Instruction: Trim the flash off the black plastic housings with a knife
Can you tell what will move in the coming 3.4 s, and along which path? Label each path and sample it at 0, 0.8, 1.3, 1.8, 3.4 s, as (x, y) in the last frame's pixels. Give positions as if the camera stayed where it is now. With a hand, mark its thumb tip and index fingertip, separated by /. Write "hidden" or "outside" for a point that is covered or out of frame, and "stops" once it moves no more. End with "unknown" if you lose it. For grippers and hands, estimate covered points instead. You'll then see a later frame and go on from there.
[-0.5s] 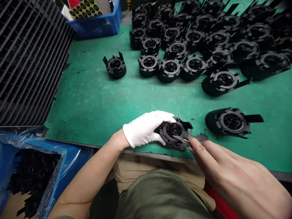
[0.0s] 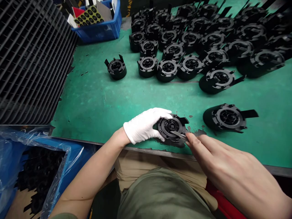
left hand: (166, 142)/(172, 120) (171, 146)/(165, 122) (171, 146)/(164, 122) (171, 146)/(165, 123) (181, 148)/(162, 129)

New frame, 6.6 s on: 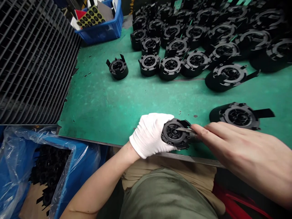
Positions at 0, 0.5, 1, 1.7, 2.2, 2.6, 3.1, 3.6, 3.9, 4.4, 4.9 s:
metal utility knife: (190, 131) (190, 132) (191, 133) (191, 136) (192, 138) (192, 140) (190, 147) (191, 144) (192, 138) (192, 138) (194, 137)
left hand: (189, 146)/(173, 130) (189, 147)/(175, 130) (188, 148)/(175, 130) (190, 145)/(174, 130) (175, 161)/(182, 119) (173, 145)/(185, 125) (178, 144)/(182, 132) (183, 156)/(166, 110) (185, 154)/(172, 121) (190, 151)/(172, 131) (191, 152)/(167, 131)
right hand: (218, 139)/(194, 126) (222, 140)/(195, 129) (226, 147)/(195, 130) (232, 155)/(194, 132) unknown

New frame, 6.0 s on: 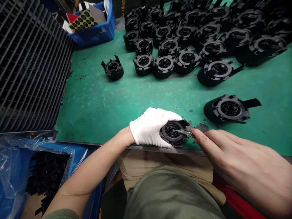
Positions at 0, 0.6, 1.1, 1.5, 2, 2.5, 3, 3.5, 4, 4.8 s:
black round plastic housing: (174, 133) (175, 132) (169, 126) (176, 128) (176, 128) (177, 128) (176, 128) (175, 130) (176, 130) (177, 132)
metal utility knife: (189, 134) (187, 142) (185, 139) (194, 128) (192, 127) (192, 128) (190, 132) (193, 133) (191, 133) (197, 133)
left hand: (180, 147)/(183, 126) (178, 145)/(184, 123) (180, 143)/(160, 111) (181, 157)/(180, 110) (183, 144)/(180, 120) (185, 143)/(180, 123) (183, 142)/(180, 122) (181, 158)/(174, 114) (178, 147)/(181, 113) (189, 158)/(174, 119)
right hand: (225, 151)/(190, 129) (223, 163)/(188, 142) (194, 151)/(186, 137) (215, 138)/(199, 125) (210, 137)/(196, 125) (223, 137)/(197, 124) (223, 148)/(192, 128) (204, 145)/(197, 133) (225, 153)/(192, 131) (207, 144)/(200, 131)

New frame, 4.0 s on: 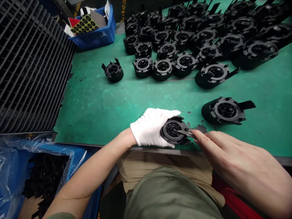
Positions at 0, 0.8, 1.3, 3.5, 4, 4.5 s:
black round plastic housing: (174, 131) (175, 133) (176, 134) (163, 122) (155, 129) (161, 132)
metal utility knife: (189, 134) (194, 134) (191, 138) hidden hidden (182, 127)
left hand: (177, 148)/(179, 114) (187, 158)/(172, 120) (186, 150)/(176, 130) (177, 143)/(153, 101) (155, 124)/(147, 96) (168, 153)/(164, 110)
right hand: (222, 153)/(190, 132) (205, 144)/(197, 132) (221, 152)/(191, 133) unknown

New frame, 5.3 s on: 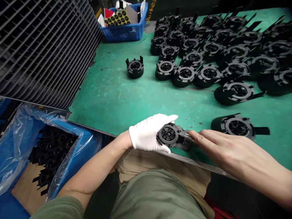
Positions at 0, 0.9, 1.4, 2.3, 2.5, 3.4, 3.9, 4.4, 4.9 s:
metal utility knife: (188, 136) (188, 137) (188, 135) (191, 140) (188, 140) (187, 135) (207, 140) (195, 136) (184, 133)
left hand: (172, 160)/(178, 116) (173, 158)/(178, 117) (173, 160)/(179, 118) (184, 158)/(170, 123) (184, 158)/(169, 124) (184, 153)/(172, 125) (169, 144)/(178, 116) (172, 152)/(184, 119) (173, 151)/(185, 119)
right hand: (212, 144)/(188, 135) (214, 151)/(186, 130) (216, 148)/(187, 132) (201, 150)/(190, 133) (207, 151)/(188, 135) (204, 145)/(189, 134) (212, 150)/(200, 133) unknown

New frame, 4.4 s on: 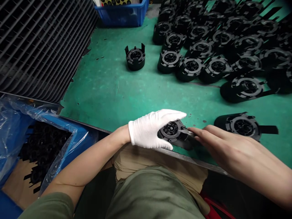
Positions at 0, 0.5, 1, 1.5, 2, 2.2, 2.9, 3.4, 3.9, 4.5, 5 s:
metal utility knife: (199, 135) (188, 131) (187, 131) (188, 131) (207, 125) (190, 135) (188, 133) (187, 132) (194, 135) (190, 139) (190, 135)
left hand: (174, 151)/(189, 116) (175, 150)/(189, 116) (175, 152)/(188, 116) (175, 151)/(187, 115) (179, 151)/(179, 110) (178, 153)/(173, 110) (172, 146)/(174, 121) (173, 147)/(175, 117) (180, 150)/(171, 111) (178, 154)/(185, 116) (179, 153)/(185, 116)

